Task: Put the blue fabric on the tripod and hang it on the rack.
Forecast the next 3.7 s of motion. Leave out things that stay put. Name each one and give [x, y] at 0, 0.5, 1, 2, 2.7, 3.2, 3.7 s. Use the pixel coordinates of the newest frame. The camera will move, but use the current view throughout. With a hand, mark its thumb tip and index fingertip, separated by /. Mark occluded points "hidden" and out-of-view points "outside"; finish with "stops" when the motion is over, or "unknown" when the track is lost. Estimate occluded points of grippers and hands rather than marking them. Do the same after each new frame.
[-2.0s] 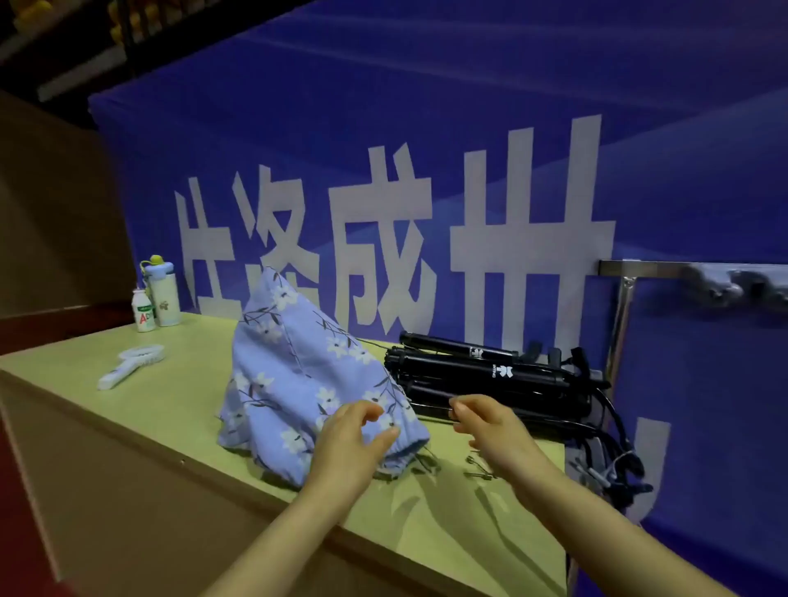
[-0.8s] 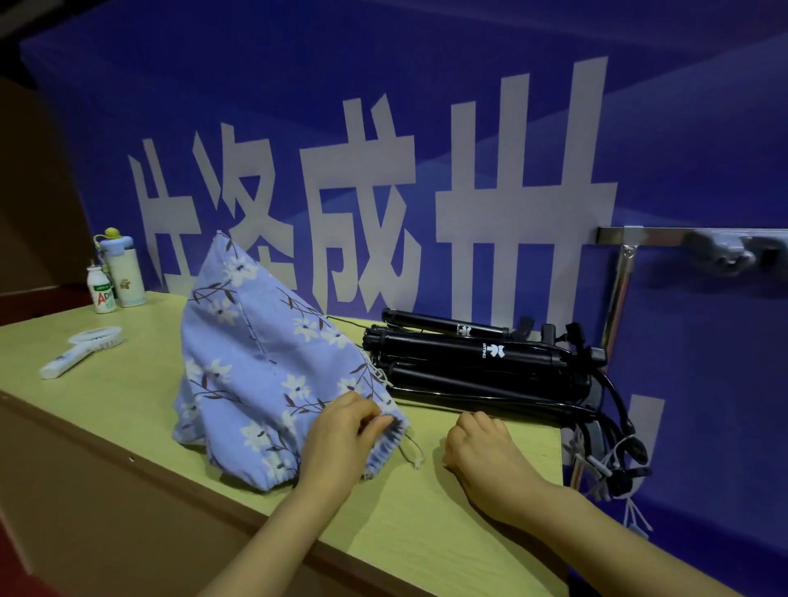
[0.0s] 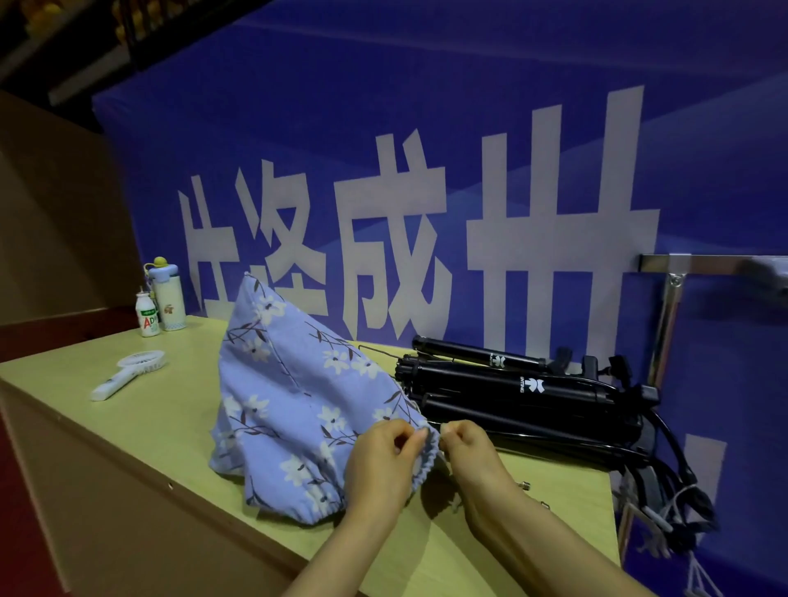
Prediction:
blue floral drawstring bag: [308, 406] [268, 406] [177, 565] outside outside [397, 546] [389, 533]
left hand: [424, 422]/[409, 456] [382, 381]/[374, 413] [149, 351]/[103, 412] [382, 465]/[337, 507] [404, 403]/[375, 441] [402, 397]/[382, 427] [395, 400]/[380, 427]
right hand: [441, 423]/[434, 442] [395, 395]/[392, 398] [215, 489]/[201, 464] outside [477, 374]/[474, 376] [481, 385]/[491, 367] [491, 395]/[492, 364]

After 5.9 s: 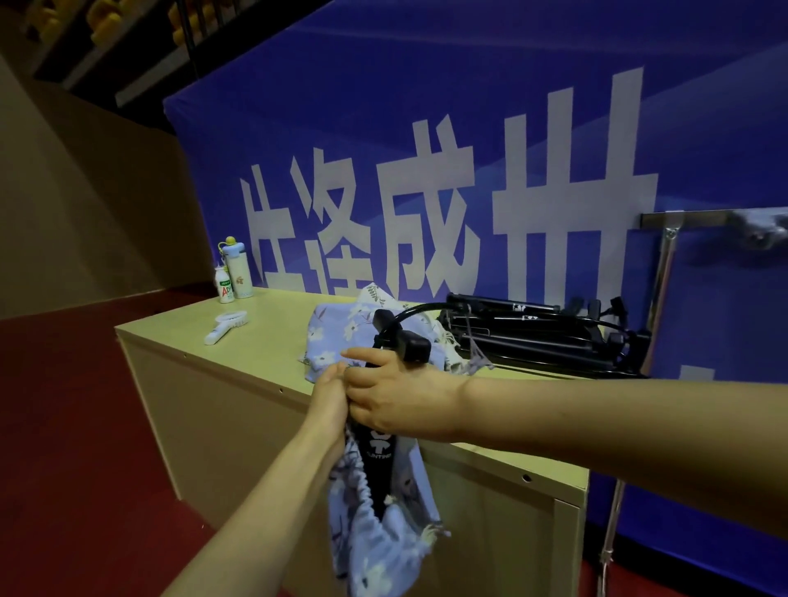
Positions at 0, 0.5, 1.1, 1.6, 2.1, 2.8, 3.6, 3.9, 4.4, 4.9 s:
blue floral drawstring bag: hidden hidden [424, 494] [453, 481] [634, 493] outside outside outside [781, 345] [777, 359]
black hand pump with hose: hidden hidden [386, 390] [401, 374] [558, 357] [756, 357] [773, 324] [751, 320] [736, 316] [738, 339]

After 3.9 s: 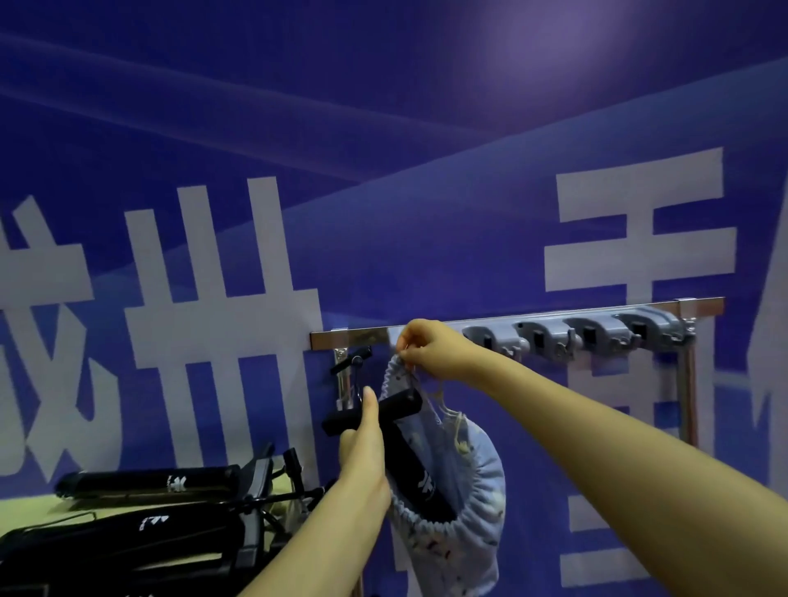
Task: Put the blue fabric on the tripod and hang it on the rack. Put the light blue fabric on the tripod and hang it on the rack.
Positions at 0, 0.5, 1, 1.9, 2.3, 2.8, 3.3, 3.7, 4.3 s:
blue floral drawstring bag: [458, 511] [437, 498] [439, 514] [385, 544] stops
black hand pump with hose: [409, 470] [399, 464] [410, 490] [379, 521] [364, 536] stops
left hand: [368, 387]/[383, 423] [359, 378]/[371, 414] [372, 409]/[379, 447] outside outside outside outside outside unknown
right hand: [406, 352]/[401, 354] [403, 341]/[396, 341] [418, 365]/[414, 364] outside outside outside outside outside unknown

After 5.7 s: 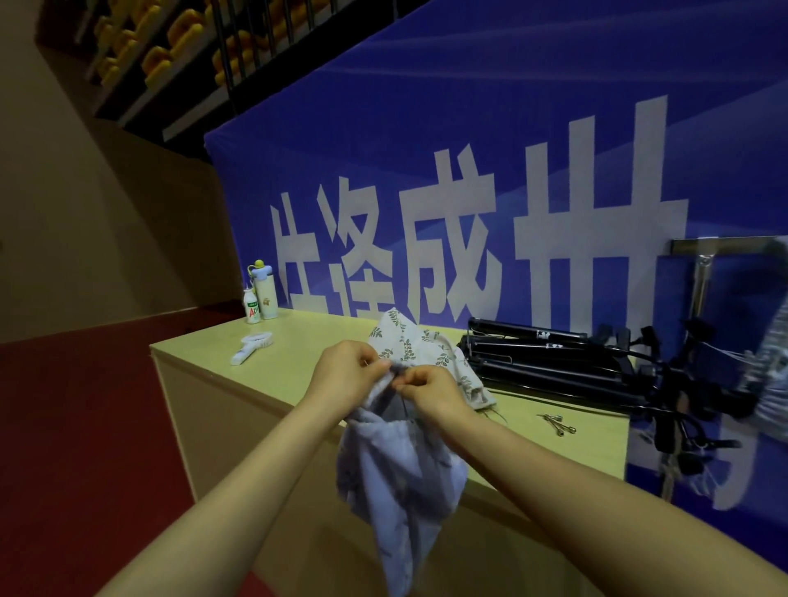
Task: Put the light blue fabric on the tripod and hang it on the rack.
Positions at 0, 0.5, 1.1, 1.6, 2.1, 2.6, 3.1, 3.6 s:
light blue floral drawstring bag: [400, 480] [414, 464] [444, 457] [439, 455] [415, 459] [363, 473] [384, 469] [393, 477]
black hand pump with hose: [557, 379] [557, 379] [556, 381] [560, 371] [521, 334] [475, 368] [462, 349] [415, 314]
left hand: [386, 355]/[381, 372] [400, 344]/[403, 358] [445, 350]/[443, 360] [439, 351]/[442, 362] [387, 339]/[392, 359] [363, 330]/[360, 356] [393, 337]/[392, 362] [357, 335]/[372, 349]
right hand: [397, 387]/[391, 391] [438, 375]/[429, 385] [529, 378]/[543, 367] [536, 368]/[545, 355] [496, 336]/[499, 309] [447, 378]/[441, 343] [404, 379]/[419, 358] [427, 395]/[436, 378]

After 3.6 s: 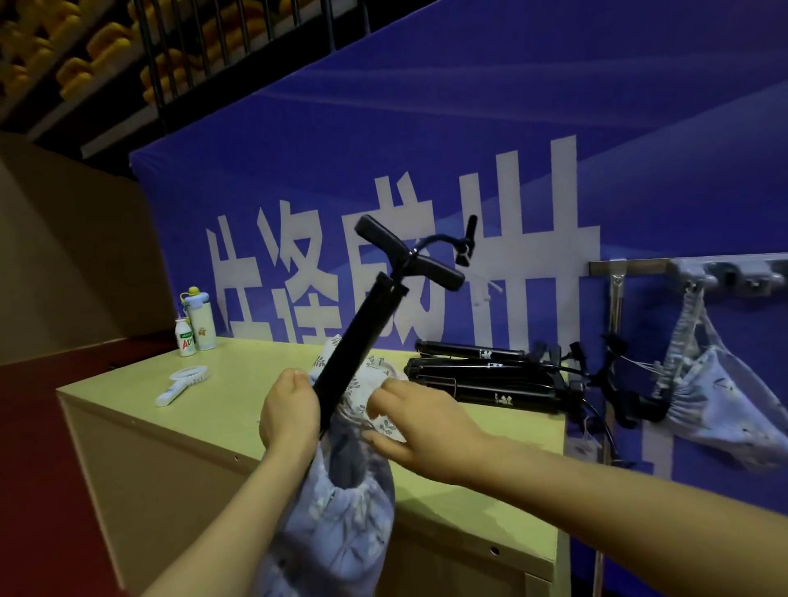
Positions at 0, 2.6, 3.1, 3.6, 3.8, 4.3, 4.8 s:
light blue floral drawstring bag: [335, 523] outside outside [762, 400] [764, 402] [769, 404] [778, 418]
black hand pump with hose: [355, 345] hidden hidden [751, 377] [751, 380] [764, 393] [767, 411]
right hand: [364, 433]/[375, 412] outside outside [749, 290]/[753, 304] [752, 288]/[758, 307] [752, 303]/[756, 321] [755, 320]/[748, 332]

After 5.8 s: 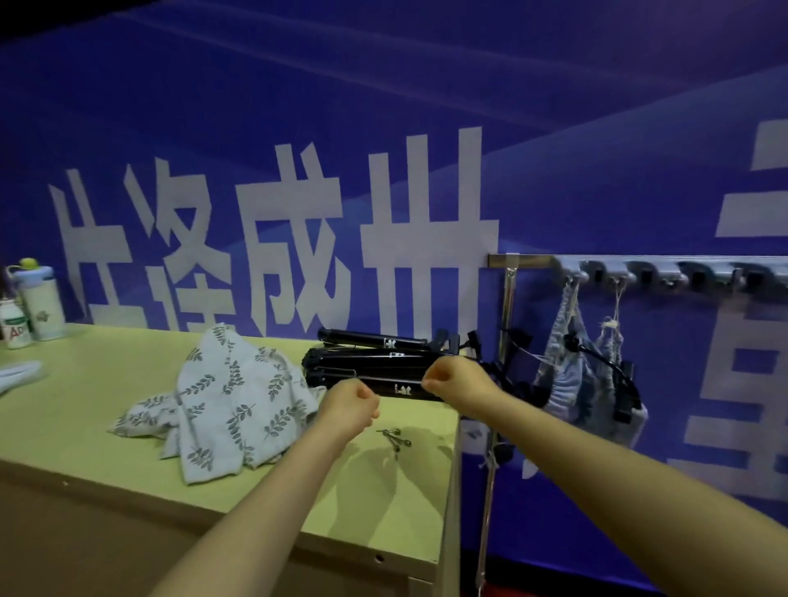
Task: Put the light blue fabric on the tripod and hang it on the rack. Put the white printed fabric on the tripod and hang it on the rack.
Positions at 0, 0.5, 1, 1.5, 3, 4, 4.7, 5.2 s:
white leaf-print drawstring bag: [232, 404] [232, 404] [233, 405] [230, 402] [190, 512] [249, 498] [284, 495] [269, 506]
left hand: [372, 395]/[382, 403] [316, 412]/[301, 428] [315, 418]/[291, 421] [304, 402]/[297, 425] [146, 341]/[113, 389] [235, 355]/[215, 387] [282, 369]/[272, 394] [266, 363]/[267, 387]
right hand: [422, 378]/[422, 380] [400, 434]/[409, 431] [406, 431]/[407, 433] [400, 415]/[399, 422] [223, 414]/[203, 399] [302, 378]/[296, 398] [381, 389]/[390, 370] [383, 380]/[390, 363]

